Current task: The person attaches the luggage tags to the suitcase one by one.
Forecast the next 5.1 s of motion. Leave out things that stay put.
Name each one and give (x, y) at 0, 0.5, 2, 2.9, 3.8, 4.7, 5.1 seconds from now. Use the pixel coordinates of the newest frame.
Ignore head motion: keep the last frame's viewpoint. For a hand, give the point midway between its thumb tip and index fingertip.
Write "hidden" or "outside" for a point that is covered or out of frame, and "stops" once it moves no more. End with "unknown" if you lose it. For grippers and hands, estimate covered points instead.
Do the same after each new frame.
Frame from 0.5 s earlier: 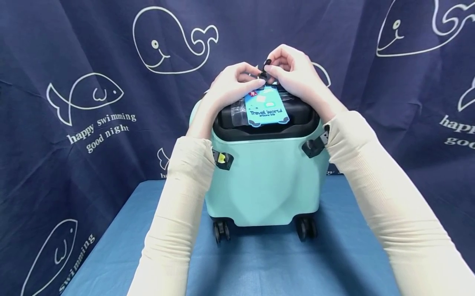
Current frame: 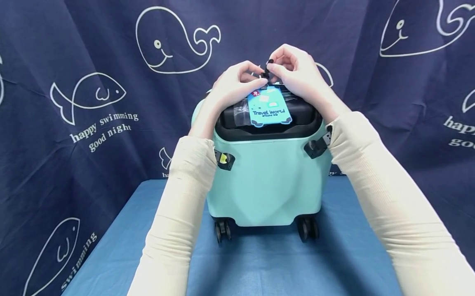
right hand: (273, 64) (276, 60) (269, 67) (269, 71) stops

